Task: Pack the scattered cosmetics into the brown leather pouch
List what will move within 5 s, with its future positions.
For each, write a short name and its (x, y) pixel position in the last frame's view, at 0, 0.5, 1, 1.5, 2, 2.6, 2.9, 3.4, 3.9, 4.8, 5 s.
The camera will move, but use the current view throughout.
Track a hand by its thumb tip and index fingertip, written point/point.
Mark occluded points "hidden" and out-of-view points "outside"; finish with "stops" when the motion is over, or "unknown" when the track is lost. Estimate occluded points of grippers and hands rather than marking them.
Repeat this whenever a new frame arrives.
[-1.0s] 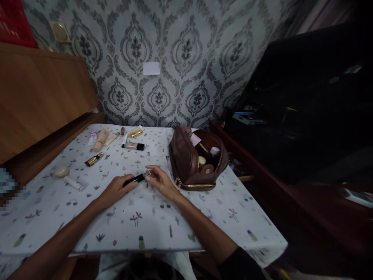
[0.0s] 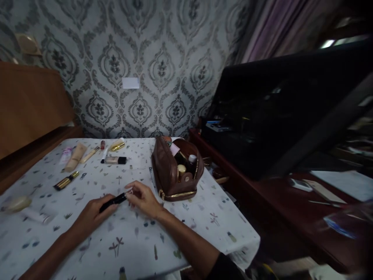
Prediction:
black cosmetic tube with silver end: (117, 201) (124, 196) (127, 186) (165, 164) (173, 166) (190, 166) (200, 148) (190, 150) (186, 152) stops
left hand: (118, 204)/(117, 207) (121, 204)/(121, 195) (125, 193)/(126, 184) (166, 168)/(165, 168) (175, 153)/(173, 156) (175, 162)/(181, 158) (176, 162)/(179, 162) stops
right hand: (125, 193)/(126, 193) (131, 184)/(135, 195) (137, 181)/(137, 182) (177, 160)/(174, 162) (185, 167)/(181, 166) (203, 166)/(200, 165) (213, 146)/(210, 147) (189, 145)/(191, 148) (187, 147)/(186, 146) (191, 146)/(188, 136) (194, 148)/(189, 141)

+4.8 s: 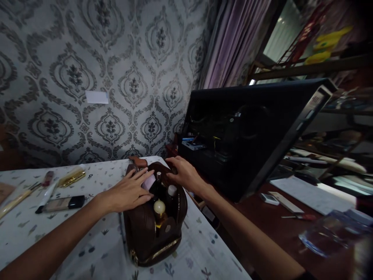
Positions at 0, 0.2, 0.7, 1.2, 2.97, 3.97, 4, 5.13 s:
left hand: (149, 198)/(153, 198) (149, 198)/(153, 197) (149, 197)/(154, 193) (150, 196)/(151, 195) (155, 203)/(156, 205) (154, 188)/(164, 191) (150, 187)/(160, 189) outside
right hand: (167, 174)/(163, 162) (171, 177)/(165, 166) (157, 177)/(154, 174) (158, 176)/(155, 176) (173, 187)/(159, 167) (167, 187)/(161, 172) (167, 187)/(161, 172) (138, 260)/(126, 259)

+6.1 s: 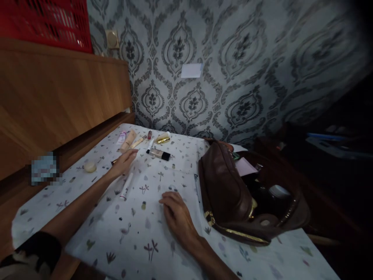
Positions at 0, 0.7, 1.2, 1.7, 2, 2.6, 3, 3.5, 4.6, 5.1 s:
white squeeze tube with black cap: (150, 145) (148, 144) (147, 153) (153, 166) (155, 174) (168, 189) (169, 195) (169, 194) (175, 195) (189, 196)
left hand: (136, 152)/(139, 151) (147, 148)/(145, 144) (148, 158)/(146, 150) (150, 180)/(154, 169) (155, 183)/(153, 168) (159, 199)/(172, 189) (165, 192)/(170, 188) (165, 187)/(160, 189) (173, 191)/(163, 196) (183, 195)/(169, 203)
right hand: (167, 203)/(158, 202) (171, 205)/(162, 203) (170, 205)/(161, 203) (170, 206)/(160, 204) (169, 206)/(160, 203) (166, 206)/(166, 195) (171, 204)/(167, 194) (173, 202)/(171, 190) (184, 196)/(184, 195) (207, 197)/(200, 189)

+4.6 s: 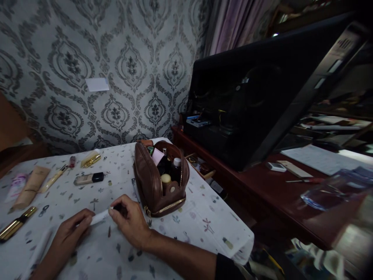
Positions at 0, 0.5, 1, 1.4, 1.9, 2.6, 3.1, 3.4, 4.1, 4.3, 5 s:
white squeeze tube with black cap: (102, 216) (111, 209) (129, 188) (144, 174) (156, 165) (179, 163) (176, 163) (174, 164) (170, 166) stops
left hand: (96, 215)/(92, 227) (105, 212)/(98, 230) (124, 188)/(118, 203) (140, 172)/(134, 182) (155, 156)/(153, 149) (163, 161)/(161, 167) (168, 172)/(167, 181) stops
right hand: (109, 212)/(110, 211) (118, 201)/(115, 197) (138, 181)/(134, 178) (158, 171)/(153, 173) (165, 178)/(162, 174) (189, 165)/(189, 165) (183, 163)/(181, 160) (179, 159)/(178, 157) (170, 159)/(172, 158) (169, 159)/(170, 159) (170, 161)/(171, 164)

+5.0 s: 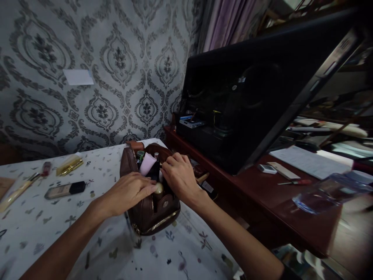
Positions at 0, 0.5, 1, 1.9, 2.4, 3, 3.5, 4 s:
left hand: (159, 186)/(159, 191) (145, 187)/(149, 184) (137, 194)/(144, 180) (138, 182)/(142, 170) (136, 181)/(143, 169) (137, 182)/(142, 169) (135, 175)/(142, 168) (135, 174)/(142, 166)
right hand: (162, 167)/(163, 171) (156, 159)/(157, 160) (149, 165)/(145, 167) (145, 165)/(136, 155) (136, 170)/(132, 165) (152, 159)/(141, 160) (151, 178)/(146, 180) (147, 174)/(138, 175)

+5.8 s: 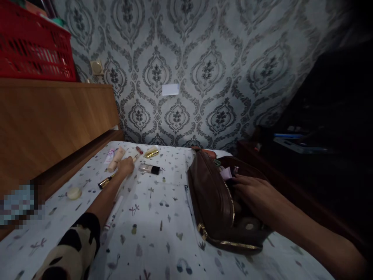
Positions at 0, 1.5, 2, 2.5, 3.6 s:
pink and white tube: (110, 156) hidden hidden (110, 170) (143, 181)

